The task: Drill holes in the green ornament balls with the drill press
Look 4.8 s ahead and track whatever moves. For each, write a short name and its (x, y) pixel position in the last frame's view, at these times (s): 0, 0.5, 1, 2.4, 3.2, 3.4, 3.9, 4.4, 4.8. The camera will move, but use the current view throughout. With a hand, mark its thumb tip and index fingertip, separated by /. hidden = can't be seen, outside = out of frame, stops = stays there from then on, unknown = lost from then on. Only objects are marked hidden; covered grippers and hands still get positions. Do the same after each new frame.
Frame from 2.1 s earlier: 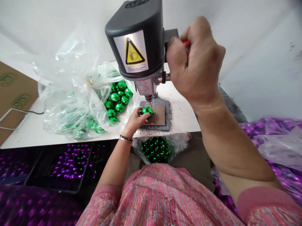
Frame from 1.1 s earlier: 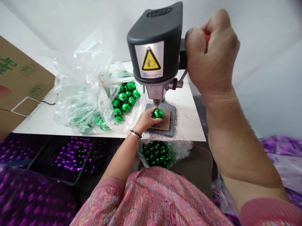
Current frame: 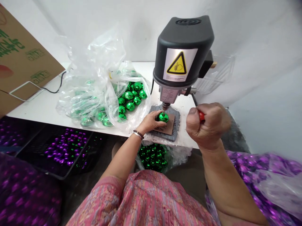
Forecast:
drill press feed lever with red knob: (201, 116) (194, 121) (219, 93) (214, 98) (213, 97) (212, 98) (201, 114) (198, 118) (217, 92)
shiny green ornament ball: hidden hidden hidden (153, 119) (163, 117) (162, 117) (163, 117) (163, 117) (161, 120)
left hand: (165, 124)/(163, 111) (165, 124)/(165, 112) (161, 129)/(163, 115) (153, 123)/(151, 114) (163, 122)/(164, 112) (164, 123)/(165, 111) (165, 123)/(164, 111) (164, 123)/(164, 111) (163, 125)/(162, 114)
right hand: (192, 111)/(193, 110) (188, 116)/(189, 117) (210, 86)/(208, 91) (203, 93)/(203, 95) (202, 90)/(203, 95) (203, 94)/(201, 96) (190, 110)/(191, 107) (188, 114)/(190, 114) (208, 87)/(205, 91)

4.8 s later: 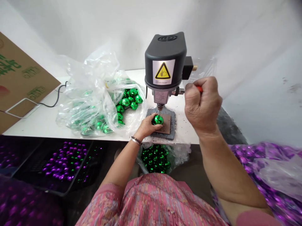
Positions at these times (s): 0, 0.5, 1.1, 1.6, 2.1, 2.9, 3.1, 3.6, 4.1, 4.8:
drill press feed lever with red knob: (199, 90) (199, 93) (197, 94) (195, 95) (197, 94) (202, 59) (203, 57) (204, 60) (191, 104) (188, 114)
shiny green ornament ball: hidden hidden (122, 116) (93, 118) (27, 122) (152, 115) (155, 117) (159, 118) stops
left hand: (161, 125)/(159, 115) (142, 132)/(144, 124) (125, 120)/(121, 114) unknown
right hand: (190, 86)/(190, 90) (186, 90)/(194, 92) (183, 91)/(193, 92) (185, 92)/(189, 93) (185, 92)/(189, 93) (194, 52)/(202, 61) (192, 52)/(202, 61) (190, 55)/(201, 63) (183, 101)/(184, 102) (181, 111)/(182, 109)

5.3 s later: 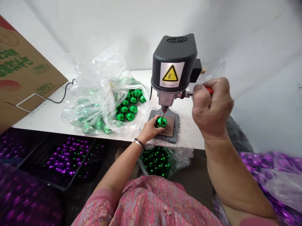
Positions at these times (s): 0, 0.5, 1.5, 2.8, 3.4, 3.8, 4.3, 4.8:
drill press feed lever with red knob: (208, 92) (208, 93) (206, 98) (216, 58) (198, 112) (195, 116) (191, 122) (210, 89)
shiny green ornament ball: (130, 117) (130, 117) (138, 115) (162, 121) (163, 121) (163, 121) (163, 121) (159, 134)
left hand: (163, 129)/(161, 116) (129, 117)/(130, 112) (137, 115)/(138, 113) (165, 126)/(163, 114) (166, 127)/(163, 114) (166, 127)/(163, 114) (166, 127)/(163, 115) (158, 143)/(161, 128)
right hand: (198, 88)/(198, 93) (197, 89)/(199, 93) (195, 93)/(197, 96) (204, 50)/(215, 61) (187, 107)/(191, 109) (188, 114)/(188, 112) (185, 117)/(186, 118) (199, 82)/(199, 89)

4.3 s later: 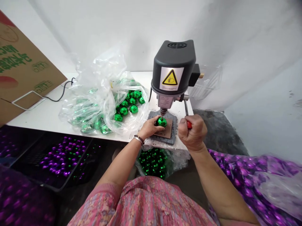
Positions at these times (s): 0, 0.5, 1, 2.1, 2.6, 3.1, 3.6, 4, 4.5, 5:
drill press feed lever with red knob: (189, 124) (207, 93) (205, 98) (208, 88) (206, 95) (195, 116) (192, 121) (208, 93) (208, 94) (206, 97)
shiny green ornament ball: (162, 122) (157, 136) hidden hidden hidden hidden hidden hidden hidden hidden
shiny green ornament ball: (134, 109) (134, 109) (134, 109) (156, 121) (161, 123) (161, 122) (161, 122) (160, 124) hidden hidden
shiny green ornament ball: (124, 111) (124, 111) (124, 111) (124, 111) (124, 111) (124, 111) (124, 111) (124, 111) (126, 112) (136, 111)
left hand: (164, 128)/(162, 116) (156, 144)/(159, 129) (132, 107)/(130, 103) (160, 124)/(158, 119) (163, 128)/(162, 115) (164, 128)/(162, 116) (164, 128)/(162, 116) (162, 129)/(160, 117) (128, 113)/(129, 108) (136, 112)/(135, 105)
right hand: (183, 119)/(184, 120) (197, 86)/(197, 92) (193, 93)/(197, 98) (199, 81)/(198, 89) (196, 88)/(197, 94) (186, 113)/(188, 112) (184, 118)/(186, 117) (196, 91)/(197, 96) (197, 88)/(200, 94) (195, 91)/(196, 95)

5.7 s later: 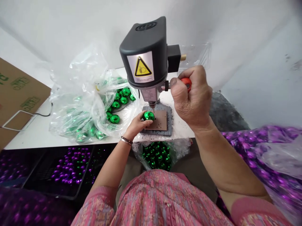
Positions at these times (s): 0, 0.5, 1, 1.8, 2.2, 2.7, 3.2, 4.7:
drill press feed lever with red knob: (186, 83) (185, 84) (182, 102) (177, 116) (187, 77) (188, 83) (186, 84) (189, 47)
shiny green ornament ball: (149, 117) (154, 116) (155, 116) (155, 116) (152, 122) hidden hidden hidden
shiny green ornament ball: (115, 119) (115, 119) (115, 119) (115, 119) (115, 119) (115, 120) (134, 117) (155, 117)
left hand: (152, 121)/(150, 112) (156, 122)/(155, 109) (157, 122)/(156, 111) (157, 122)/(155, 110) (156, 128)/(154, 114) (115, 120)/(114, 118) (132, 118)/(133, 110) (158, 121)/(153, 111)
right hand: (174, 77)/(176, 81) (171, 78)/(176, 82) (170, 99)/(174, 98) (171, 112)/(171, 111) (176, 71)/(179, 79) (175, 79)/(179, 82) (175, 80)/(178, 84) (174, 40)/(187, 49)

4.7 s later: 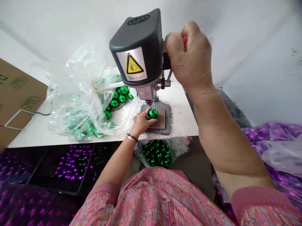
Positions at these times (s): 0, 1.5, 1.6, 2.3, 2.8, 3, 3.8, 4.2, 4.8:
drill press feed lever with red knob: (184, 41) (185, 71) (185, 69) (182, 78) (181, 79) (180, 79) (180, 81) (180, 92) (180, 95)
shiny green ornament ball: (153, 115) (149, 117) (148, 126) hidden hidden hidden hidden hidden hidden
shiny green ornament ball: (108, 115) (108, 115) (108, 115) (110, 114) (140, 118) (146, 116) (152, 114) (152, 114) (154, 115)
left hand: (156, 120)/(151, 109) (154, 121)/(151, 111) (153, 132)/(150, 118) (113, 118)/(109, 112) (143, 123)/(139, 110) (149, 120)/(143, 111) (152, 120)/(152, 108) (155, 121)/(153, 108) (155, 121)/(155, 108)
right hand: (169, 35)/(182, 43) (172, 70)/(175, 78) (171, 61)/(176, 70) (168, 76)/(176, 80) (169, 74)/(171, 79) (169, 73)/(170, 77) (167, 75)/(173, 81) (168, 88)/(171, 89) (169, 92)/(171, 94)

